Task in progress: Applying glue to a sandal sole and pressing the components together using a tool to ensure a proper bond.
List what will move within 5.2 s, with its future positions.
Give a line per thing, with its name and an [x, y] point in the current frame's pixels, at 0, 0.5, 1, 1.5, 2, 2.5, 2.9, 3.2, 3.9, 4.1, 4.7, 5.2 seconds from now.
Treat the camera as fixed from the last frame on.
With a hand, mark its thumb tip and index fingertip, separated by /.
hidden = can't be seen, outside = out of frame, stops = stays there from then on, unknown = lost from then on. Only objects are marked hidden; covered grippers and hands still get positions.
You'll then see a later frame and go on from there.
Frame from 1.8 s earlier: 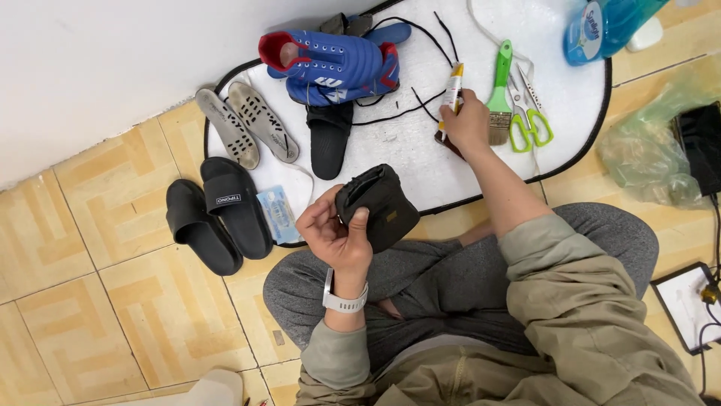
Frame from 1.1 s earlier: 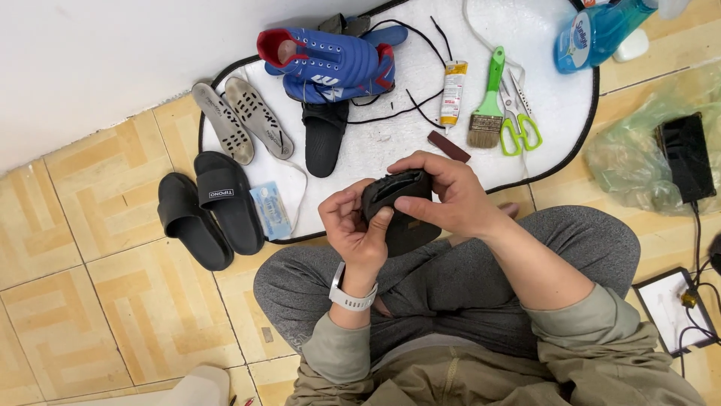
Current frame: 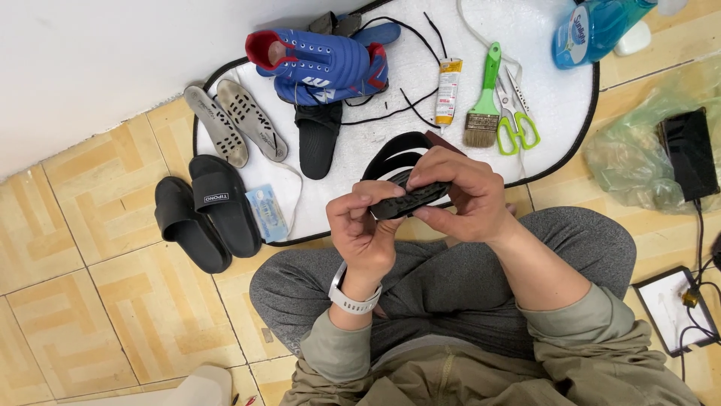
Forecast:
black strapped sandal: [409, 189] [409, 193] [411, 194] [400, 191] [393, 196] [391, 196] [389, 203] [388, 203] [382, 196] [369, 199] [343, 193] [330, 203]
yellow and white glue tube: [447, 91] [447, 91] [447, 91] [447, 91] [447, 91] [447, 91] [447, 91] [447, 91] [447, 91] [447, 91] [451, 80] [472, 45]
left hand: [408, 207]/[372, 204] [420, 208]/[392, 185] [410, 210]/[401, 192] [390, 208]/[384, 188] [385, 211]/[381, 197] [377, 209]/[371, 185] [372, 213]/[370, 198] [372, 214]/[367, 198] [361, 216]/[354, 212] [336, 214]/[328, 211] [283, 193]/[290, 188] [384, 142]/[378, 130]
right hand: [414, 211]/[413, 185] [415, 207]/[421, 187] [419, 207]/[418, 188] [403, 202]/[404, 189] [404, 208]/[402, 197] [405, 202]/[403, 190] [394, 212]/[394, 199] [387, 212]/[385, 200] [473, 127]/[467, 119] [472, 143]/[465, 133] [446, 97]/[472, 83] [469, 66]/[474, 72]

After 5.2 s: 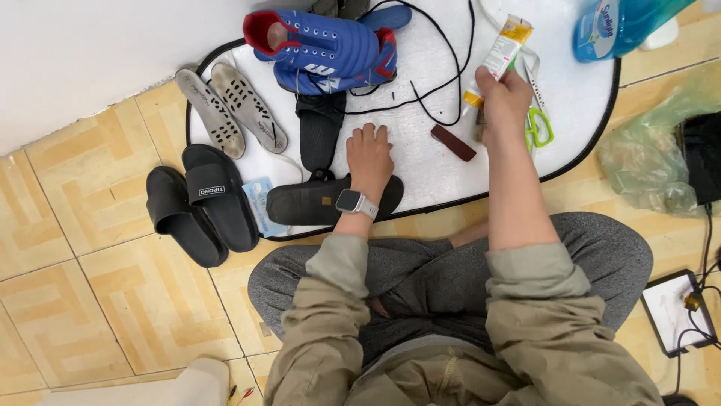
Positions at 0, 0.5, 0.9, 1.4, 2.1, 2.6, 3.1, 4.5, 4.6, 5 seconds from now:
yellow and white glue tube: [498, 59] [539, 110] [504, 137] [492, 136] [487, 135] [488, 136] [471, 136] [450, 86] stops
small white glue cap: hidden [403, 134] [411, 158] [406, 162] [407, 165] [406, 167] [413, 163] hidden hidden hidden
left hand: [389, 142]/[382, 130] [401, 136]/[401, 126] [409, 160]/[407, 152] [408, 161]/[404, 156] [407, 165]/[404, 160] [406, 166]/[404, 160] [418, 159]/[422, 150] [326, 221]/[289, 230] [319, 217]/[322, 213] [303, 212]/[308, 210]
right hand: [483, 67]/[487, 72] [504, 102]/[501, 104] [485, 130]/[475, 126] [480, 134]/[470, 128] [478, 134]/[467, 129] [479, 135]/[471, 128] [454, 135]/[450, 134] outside outside outside

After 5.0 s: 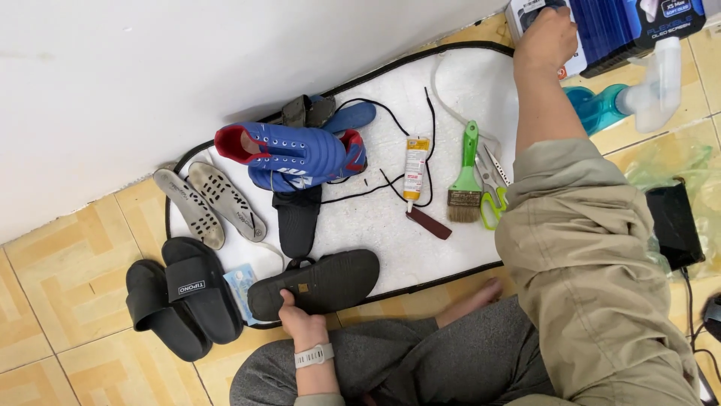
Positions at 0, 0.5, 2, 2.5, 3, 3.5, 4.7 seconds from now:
black strapped sandal: [314, 285] [315, 278] [373, 311] [371, 298] stops
left hand: [283, 291]/[289, 288] [285, 289]/[293, 284] [379, 325]/[364, 309] [375, 301]/[364, 296] [373, 298]/[364, 292] [370, 303]/[363, 296] [376, 304]/[364, 298]
right hand: [543, 32]/[546, 26] [466, 100]/[475, 81] [382, 320]/[379, 305] [380, 304]/[378, 291] [379, 300]/[380, 288] [377, 303]/[376, 291] [374, 299]/[377, 293]

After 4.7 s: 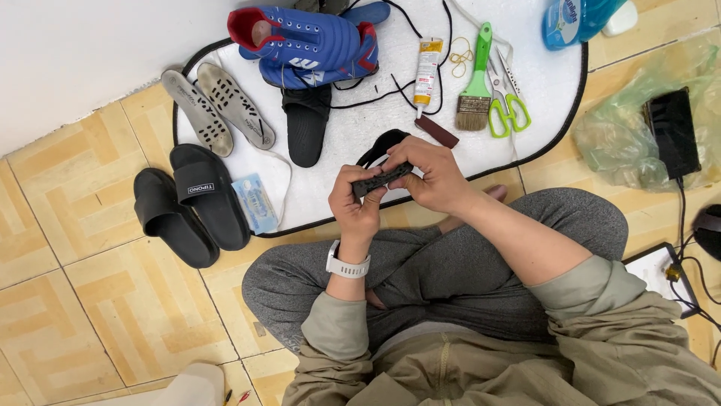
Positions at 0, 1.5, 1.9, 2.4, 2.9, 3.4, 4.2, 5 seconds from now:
black strapped sandal: [382, 174] [363, 182] [365, 180] [371, 175] [371, 174] [373, 171] [384, 240] [401, 238]
blue and red soccer shoe: [295, 35] [233, 51] [228, 107] stops
blue and red soccer shoe: [318, 69] [290, 78] [271, 121] stops
blue insole: [365, 15] [365, 15] [365, 15] [331, 0] [365, 37] stops
wooden-handled awl: hidden hidden hidden [320, 43] [322, 55] [323, 54] [514, 162] [450, 168]
left hand: [387, 181]/[374, 178] [365, 208]/[349, 207] [364, 208]/[347, 208] [367, 205]/[350, 202] [368, 199]/[356, 203] [369, 200]/[351, 199] [368, 204]/[358, 197] [382, 203]/[377, 207]
right hand: [385, 178]/[388, 171] [305, 110]/[301, 72] [333, 65]/[316, 66] outside [349, 57]/[348, 61] [334, 63]/[338, 48] [528, 152]/[502, 137] [461, 185]/[446, 174]

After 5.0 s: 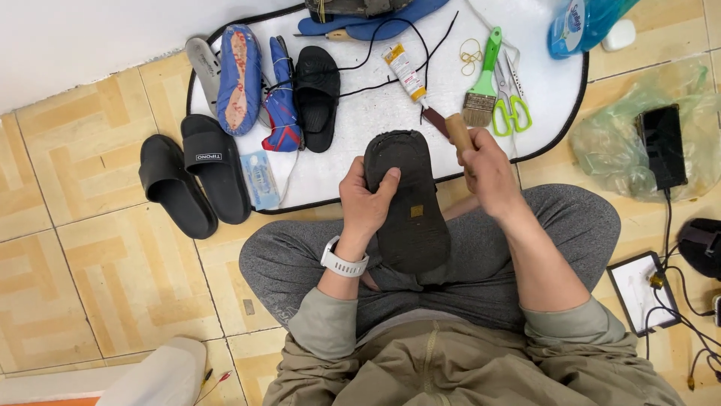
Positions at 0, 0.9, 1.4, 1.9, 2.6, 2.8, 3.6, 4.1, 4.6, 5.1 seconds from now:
black strapped sandal: [407, 203] [395, 177] [393, 180] [391, 182] [379, 166] [381, 168] [381, 163] [385, 167] [388, 186] [393, 186]
wooden-handled awl: [461, 138] [398, 147] [503, 245] [431, 172] [403, 176] [404, 190] [413, 178] [409, 174] [411, 172] [423, 240]
left hand: [392, 166]/[386, 172] [376, 136]/[373, 140] [370, 150]/[371, 139] [371, 157]/[372, 145] [368, 173]/[365, 156] [367, 178]/[364, 161] [376, 159]/[365, 144] [372, 159]/[363, 150] [374, 164]/[372, 156] [373, 157]/[375, 148]
right hand: [469, 155]/[455, 146] [432, 171]/[415, 186] [440, 220]/[424, 212] [430, 200]/[417, 210] [408, 200]/[401, 213] [407, 203]/[391, 221] [413, 198]/[402, 219] [421, 199]/[410, 220] [422, 199]/[415, 217] [443, 220]/[419, 230]

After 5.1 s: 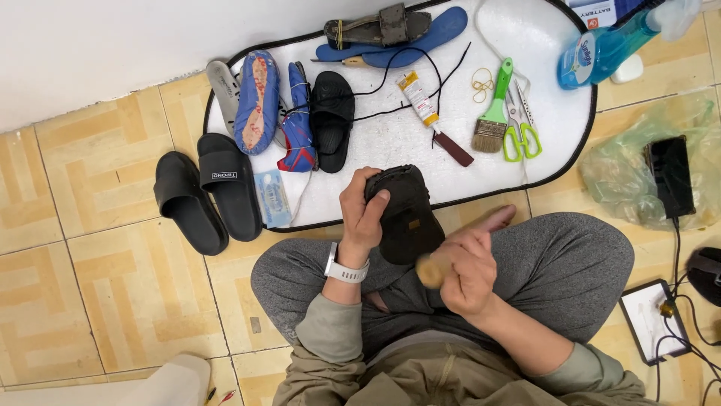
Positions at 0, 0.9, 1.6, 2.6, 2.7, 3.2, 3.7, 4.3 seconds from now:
wooden-handled awl: [434, 268] [484, 294] [416, 216] [401, 205] [402, 249] [422, 192] [434, 247] [412, 199]
left hand: [384, 187]/[386, 178] [381, 194]/[386, 175] [379, 197]/[386, 175] [378, 203]/[389, 174] [375, 203]/[386, 172] [385, 196]/[392, 178] stops
right hand: [453, 249]/[429, 257] [437, 256]/[421, 265] [438, 241]/[422, 251] [426, 238]/[418, 247] [429, 249]/[419, 258] [430, 231]/[418, 237] [450, 231]/[432, 252] [429, 228]/[421, 237]

